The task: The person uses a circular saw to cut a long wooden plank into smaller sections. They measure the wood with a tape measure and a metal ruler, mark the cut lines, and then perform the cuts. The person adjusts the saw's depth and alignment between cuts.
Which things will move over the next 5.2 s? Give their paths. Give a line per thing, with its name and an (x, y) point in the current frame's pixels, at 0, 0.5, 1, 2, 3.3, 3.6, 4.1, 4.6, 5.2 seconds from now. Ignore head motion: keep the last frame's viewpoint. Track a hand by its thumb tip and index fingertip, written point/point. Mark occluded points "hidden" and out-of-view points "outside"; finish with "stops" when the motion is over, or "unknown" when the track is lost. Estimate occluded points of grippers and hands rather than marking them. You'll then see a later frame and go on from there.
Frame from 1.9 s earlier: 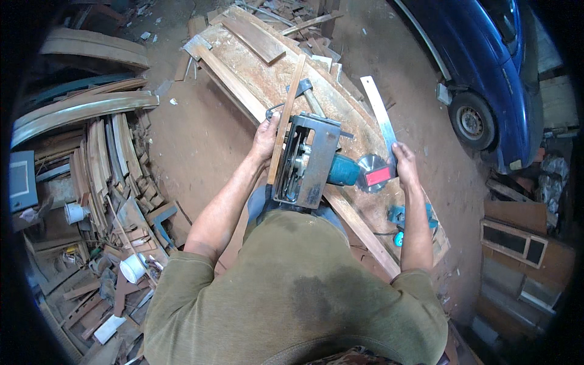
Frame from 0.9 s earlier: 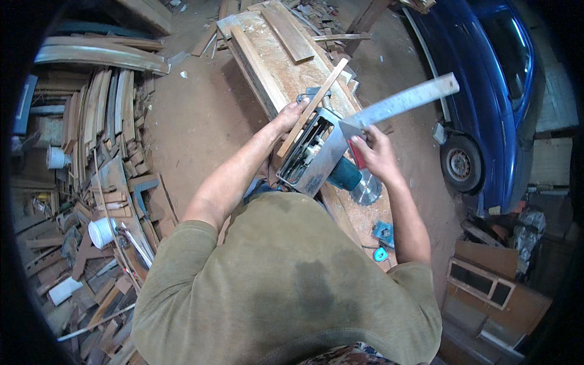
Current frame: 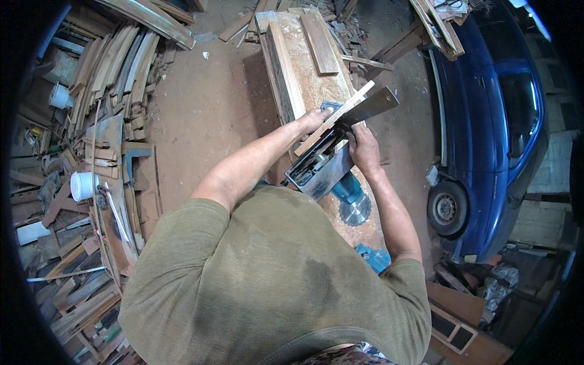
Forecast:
metal try square with red handle: (362, 110) (368, 123) (393, 122) (357, 159) (352, 163) stops
left hand: (332, 110)/(335, 123) (336, 112)/(335, 122) (329, 112)/(332, 124) (323, 115)/(329, 125) (321, 116)/(326, 126) stops
right hand: (351, 136)/(352, 129) (350, 149)/(351, 135) (357, 144)/(358, 138) (375, 183)/(375, 190) (366, 183)/(367, 190) stops

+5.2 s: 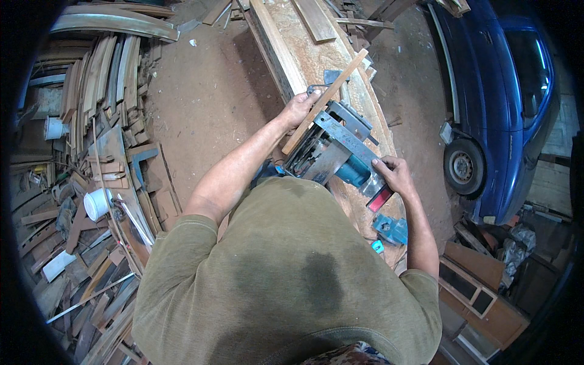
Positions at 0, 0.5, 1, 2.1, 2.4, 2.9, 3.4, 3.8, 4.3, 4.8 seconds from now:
teal circular saw with wooden guide fence: (329, 149) (330, 145) (328, 143) (321, 144) (317, 144) (315, 143) (316, 139) stops
metal try square with red handle: (356, 148) (393, 128) (369, 141) stops
left hand: (319, 93)/(325, 104) (312, 94)/(320, 104) (313, 93)/(320, 103) (298, 95)/(305, 101) (291, 95)/(301, 100) (288, 95)/(298, 101) (288, 82)/(297, 100) (279, 82)/(293, 103) (286, 89)/(290, 106) (331, 169)/(320, 178)
right hand: (375, 162)/(377, 168) (401, 143)/(397, 150) (367, 131)/(363, 128) (358, 134)/(343, 123) (347, 131)/(333, 127) (340, 128)/(326, 124) (342, 125)/(327, 121) (348, 120)/(328, 118) (348, 119)/(325, 119) (346, 116)/(327, 113)

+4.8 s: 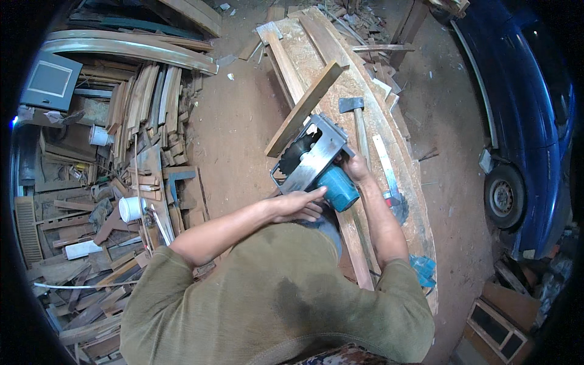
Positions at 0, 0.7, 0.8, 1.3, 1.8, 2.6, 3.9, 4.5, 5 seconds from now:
teal circular saw with wooden guide fence: (316, 161) (302, 221) (301, 246) (288, 357) outside outside outside outside outside
left hand: (325, 192)/(321, 203) (305, 246)/(316, 242) (299, 268)/(313, 261) (262, 351)/(295, 358) (307, 358)/(303, 349) outside outside outside outside
right hand: (348, 139)/(330, 138) (297, 217)/(297, 223) (294, 251)/(299, 249) outside/(299, 361) outside outside outside stops

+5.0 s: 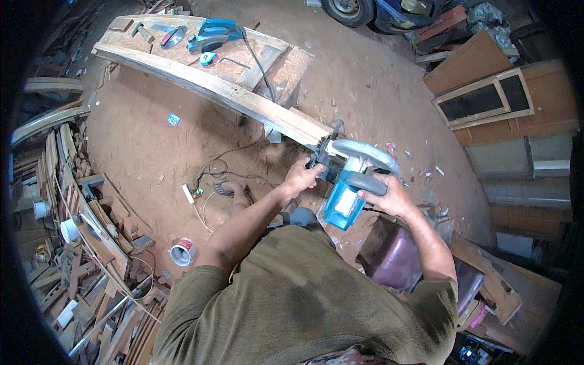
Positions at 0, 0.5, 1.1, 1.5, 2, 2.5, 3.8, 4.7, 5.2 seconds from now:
teal circular saw with wooden guide fence: (352, 181) (342, 174) (331, 168) (323, 163) (315, 161) (305, 157) (294, 153) (281, 142) (278, 141)
left hand: (323, 167)/(318, 169) (312, 162)/(309, 164) (302, 157)/(299, 159) (294, 153)/(290, 157) (288, 151)/(285, 154) (280, 148)/(277, 153) (270, 142)/(266, 147) (260, 137)/(256, 144) (257, 134)/(253, 141)
right hand: (361, 195)/(368, 189) (348, 189)/(357, 181) (334, 182)/(347, 175) (325, 177)/(339, 169) (317, 173)/(332, 166) (307, 166)/(322, 157) (294, 162)/(305, 155) (278, 152)/(288, 144) (274, 150)/(285, 142)

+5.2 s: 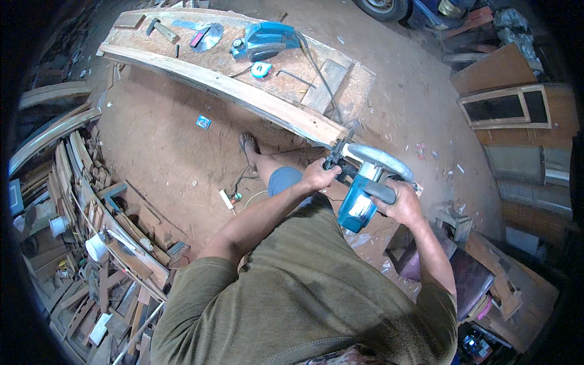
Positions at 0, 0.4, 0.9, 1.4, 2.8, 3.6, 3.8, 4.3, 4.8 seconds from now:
teal circular saw with wooden guide fence: (368, 182) (362, 179) (352, 173) (346, 172) (445, 228) (454, 224) (450, 222) (448, 246) (460, 237)
black power cord of the saw: hidden hidden hidden hidden hidden (452, 256) (452, 256) (452, 256) (418, 276)
left hand: (339, 169)/(330, 171) (333, 166)/(325, 168) (323, 159)/(316, 163) (318, 157)/(312, 159) (433, 206)/(418, 199) (427, 198)/(418, 188) (396, 175)/(397, 154) (326, 196)/(324, 195) (366, 259)/(364, 253)
right hand: (376, 200)/(383, 192) (368, 198)/(376, 190) (356, 192)/(364, 180) (348, 191)/(359, 177) (455, 243)/(455, 237) (461, 234)/(460, 228) (455, 235)/(454, 230) (460, 249)/(456, 248) (471, 245)/(470, 236)

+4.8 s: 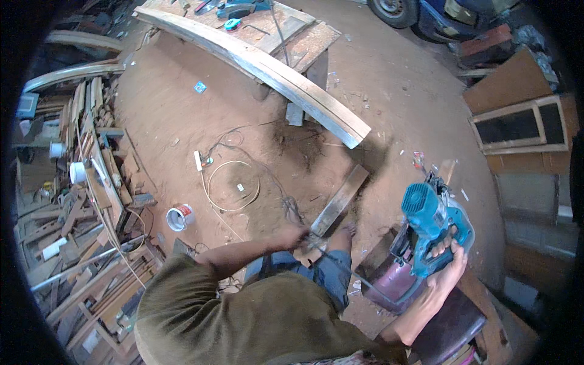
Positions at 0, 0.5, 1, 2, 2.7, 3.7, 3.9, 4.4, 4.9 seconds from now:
teal circular saw with wooden guide fence: (434, 224) (390, 215) (381, 225) (366, 220) (407, 240) (224, 29) (210, 25) (206, 27) (201, 21)
metal try square with red handle: (203, 5) (203, 5) (203, 5) (203, 5) (203, 5) (203, 5) (203, 5) (205, 1) outside
black power cord of the saw: (351, 272) (346, 234) (350, 231) (341, 231) (330, 251) (211, 85) (194, 80) stops
left hand: (304, 245)/(305, 238) (298, 242)/(291, 240) (307, 240)/(300, 240) (303, 243)/(299, 240) (291, 218)/(290, 219) (185, 115)/(184, 115) (184, 44)/(185, 45) (207, 13)/(205, 13) (196, 1)/outside
right hand: (454, 240)/(453, 227) (396, 220)/(396, 218) (385, 229)/(385, 229) (369, 228)/(370, 228) (413, 255)/(417, 249) (226, 28)/(232, 23) (211, 29)/(217, 25) (199, 34)/(211, 28) (192, 30)/(212, 20)

